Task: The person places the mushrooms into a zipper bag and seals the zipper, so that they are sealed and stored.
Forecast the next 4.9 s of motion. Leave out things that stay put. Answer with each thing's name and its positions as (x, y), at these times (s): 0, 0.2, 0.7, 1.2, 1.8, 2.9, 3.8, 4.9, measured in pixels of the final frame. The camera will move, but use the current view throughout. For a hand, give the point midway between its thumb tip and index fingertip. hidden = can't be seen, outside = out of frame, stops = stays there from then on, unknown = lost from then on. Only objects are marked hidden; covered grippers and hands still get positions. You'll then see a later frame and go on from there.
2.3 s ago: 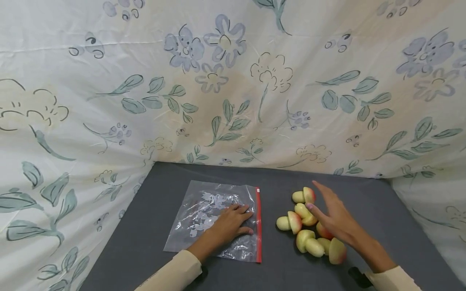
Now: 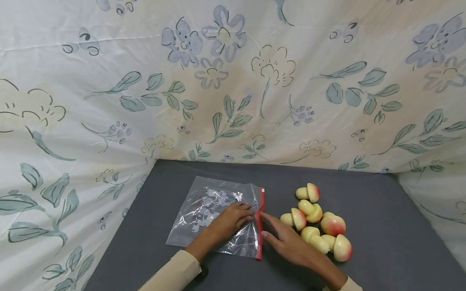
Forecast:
left hand: (255, 216) (254, 214) (256, 212) (254, 209) (252, 205) (249, 201) stops
right hand: (262, 223) (262, 226) (262, 231) (262, 235) (264, 235) (269, 236) (289, 234) (339, 235)

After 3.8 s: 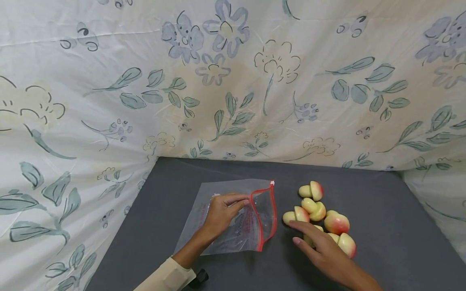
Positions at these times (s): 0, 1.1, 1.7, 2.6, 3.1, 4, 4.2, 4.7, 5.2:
yellow and red toy mushroom: (344, 243) (344, 243) (344, 243) (340, 245) (340, 245) (343, 243) (344, 242) (343, 237) (339, 232)
right hand: (292, 234) (343, 235) (352, 242) (344, 244) (344, 244) (349, 241) (350, 240) (351, 236) (347, 231)

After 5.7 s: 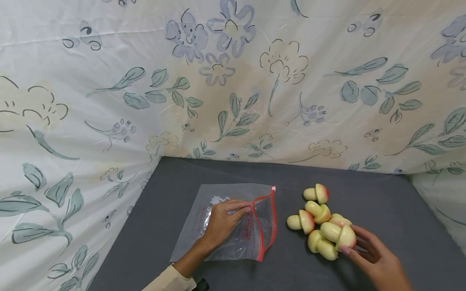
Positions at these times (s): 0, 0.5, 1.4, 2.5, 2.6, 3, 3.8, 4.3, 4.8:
yellow and red toy mushroom: (341, 236) (335, 233) (319, 229) (299, 229) (297, 229) (289, 229) (278, 228) stops
right hand: (347, 234) (342, 232) (327, 230) (306, 230) (304, 231) (297, 230) (285, 229) stops

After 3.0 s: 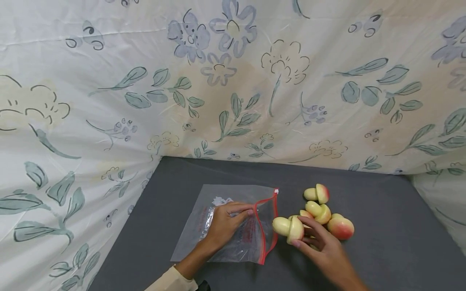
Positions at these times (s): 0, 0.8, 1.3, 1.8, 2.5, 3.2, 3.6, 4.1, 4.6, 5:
yellow and red toy mushroom: (290, 229) (279, 228) (276, 227) (276, 228) (261, 227) stops
right hand: (298, 230) (286, 229) (283, 228) (283, 227) (290, 228) (308, 227) (315, 226) (329, 226) (339, 223) (344, 223)

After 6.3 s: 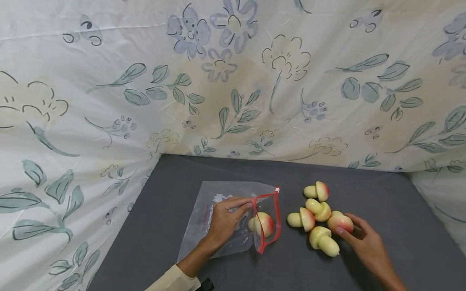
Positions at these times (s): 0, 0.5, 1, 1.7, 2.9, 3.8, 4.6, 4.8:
yellow and red toy mushroom: (340, 224) (341, 224) (342, 220) (324, 217) (289, 227) (280, 227) (273, 224) (271, 222)
right hand: (344, 221) (346, 224) (347, 221) (329, 218) (295, 229) (285, 230) (276, 227) (276, 226)

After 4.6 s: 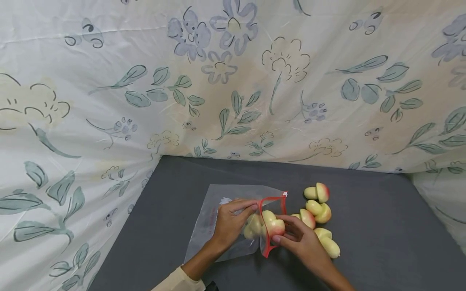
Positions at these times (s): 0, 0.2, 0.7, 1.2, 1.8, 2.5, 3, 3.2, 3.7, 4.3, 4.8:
yellow and red toy mushroom: (273, 225) (271, 223) (261, 223) stops
right hand: (276, 228) (276, 227) (281, 226) (292, 225) (313, 226) (327, 228) (328, 231) (328, 233) (327, 240) stops

